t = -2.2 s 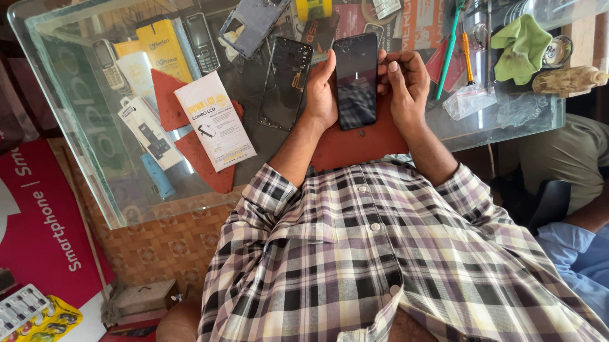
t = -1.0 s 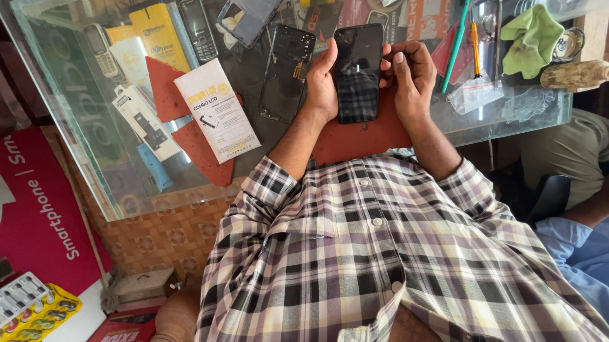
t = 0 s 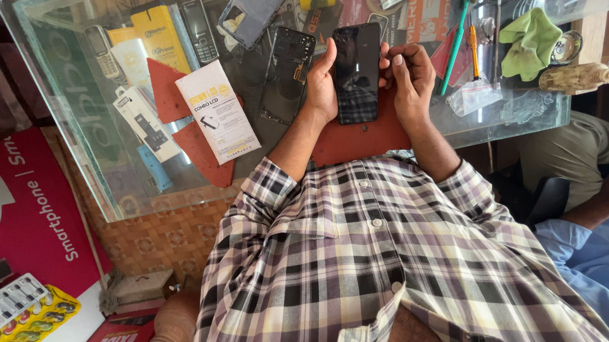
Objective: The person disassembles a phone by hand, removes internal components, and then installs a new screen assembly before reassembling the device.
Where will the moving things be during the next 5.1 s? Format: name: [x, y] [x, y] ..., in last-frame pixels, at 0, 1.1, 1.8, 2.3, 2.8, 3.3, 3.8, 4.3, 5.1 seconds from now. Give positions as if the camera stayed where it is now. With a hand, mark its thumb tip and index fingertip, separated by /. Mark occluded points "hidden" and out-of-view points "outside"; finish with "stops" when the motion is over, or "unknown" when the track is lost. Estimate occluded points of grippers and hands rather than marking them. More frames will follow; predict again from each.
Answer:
black smartphone with open back: [357, 74] [363, 8] outside outside outside outside stops
left hand: [325, 37]/[373, 40] outside outside outside outside outside outside outside outside
right hand: [399, 55]/[393, 54] outside outside outside outside outside outside outside outside

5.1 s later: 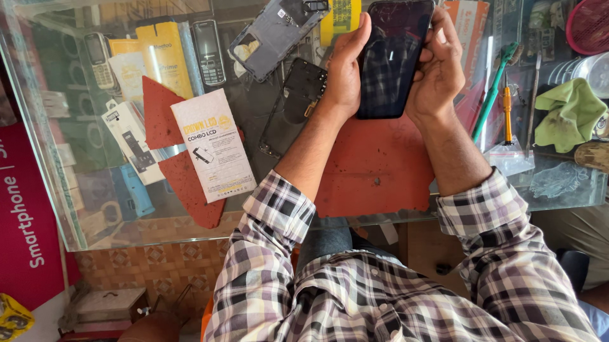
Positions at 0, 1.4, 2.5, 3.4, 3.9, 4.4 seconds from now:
black smartphone with open back: [391, 59] [388, 61] [368, 52] [371, 71] stops
left hand: [360, 21]/[399, 29] [353, 22]/[381, 25] [314, 22]/[355, 8] [380, 34]/[376, 35] stops
right hand: [442, 31]/[415, 19] [441, 33]/[415, 9] [386, 57]/[396, 46] [396, 59]/[403, 72] stops

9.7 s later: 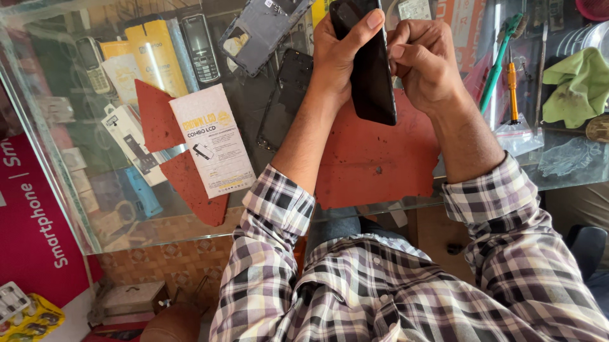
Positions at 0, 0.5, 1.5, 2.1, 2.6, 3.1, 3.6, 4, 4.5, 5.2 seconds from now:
black smartphone with open back: [366, 60] [364, 62] [363, 132] [375, 137] [375, 134] [371, 136] [371, 138] [374, 139] [376, 143] [357, 150]
black phone inner frame: [285, 100] [285, 100] [285, 100] [286, 95] [309, 112] [316, 132] [316, 132] [317, 129] [294, 121] [282, 159]
left hand: [374, 21]/[373, 29] [372, 22]/[372, 22] [283, 155]/[307, 108] [298, 118]/[256, 75] [309, 141]/[291, 87] [312, 159]/[328, 109] [314, 156]/[326, 108] [315, 148]/[331, 108] [309, 142]/[288, 105] [369, 168]/[356, 124]
right hand: [396, 49]/[397, 57] [391, 51]/[397, 58] [388, 148]/[382, 137] [378, 164]/[377, 146] [379, 156]/[382, 141] [375, 133]/[371, 111] [381, 108]/[382, 101] [379, 113]/[382, 104] [376, 171]/[377, 113] [355, 184]/[390, 142]

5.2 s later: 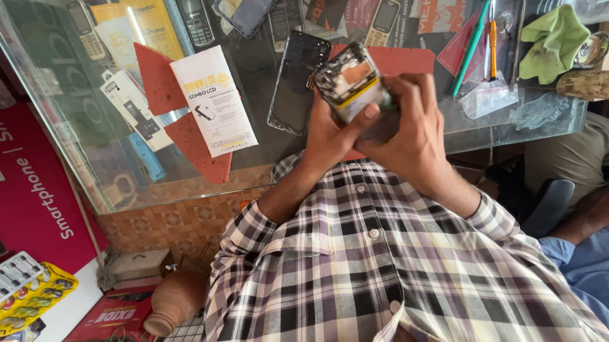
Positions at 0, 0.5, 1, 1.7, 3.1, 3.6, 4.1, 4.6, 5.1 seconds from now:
black smartphone with open back: [359, 93] [347, 112] [354, 119] [356, 122] [365, 126] [361, 124] [360, 124] [367, 131] [369, 129]
left hand: [371, 107]/[355, 72] [371, 117]/[341, 76] [379, 129]/[348, 81] [385, 135]/[355, 85] [376, 122]/[363, 96] [370, 117]/[360, 94] [370, 117]/[358, 94] [381, 128]/[366, 102] [384, 129]/[368, 102]
right hand: [357, 127]/[388, 79] [387, 123]/[386, 109] [390, 118]/[396, 126] [399, 118]/[397, 113] [403, 117]/[407, 111] [424, 111]/[418, 101] [409, 119]/[410, 114] [408, 117]/[417, 114] [408, 112]/[417, 114]

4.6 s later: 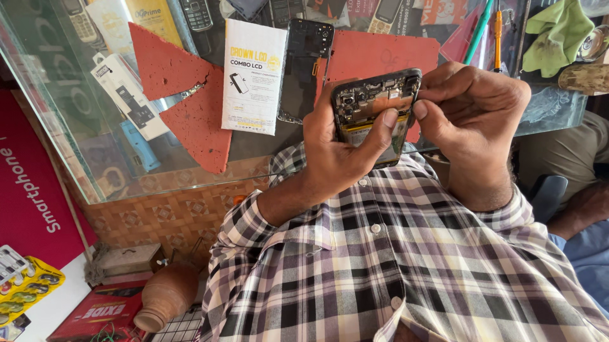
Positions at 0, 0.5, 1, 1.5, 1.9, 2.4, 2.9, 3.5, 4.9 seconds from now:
black smartphone with open back: [375, 118] [377, 116] [376, 123] [380, 123] [377, 125] [376, 127] [382, 127] [374, 125] [375, 103]
left hand: [390, 115]/[376, 87] [394, 116]/[378, 87] [409, 125]/[385, 98] [411, 128]/[385, 95] [402, 127]/[380, 97] [398, 124]/[381, 94] [408, 128]/[395, 105] [392, 121]/[372, 88] [361, 102]/[359, 89]
right hand: [420, 104]/[429, 100] [419, 99]/[429, 100] [418, 108]/[430, 112] [418, 109]/[429, 108] [423, 114]/[429, 109] [419, 111]/[426, 118] [423, 115]/[435, 117] [416, 131]/[422, 123] [391, 115]/[399, 92]

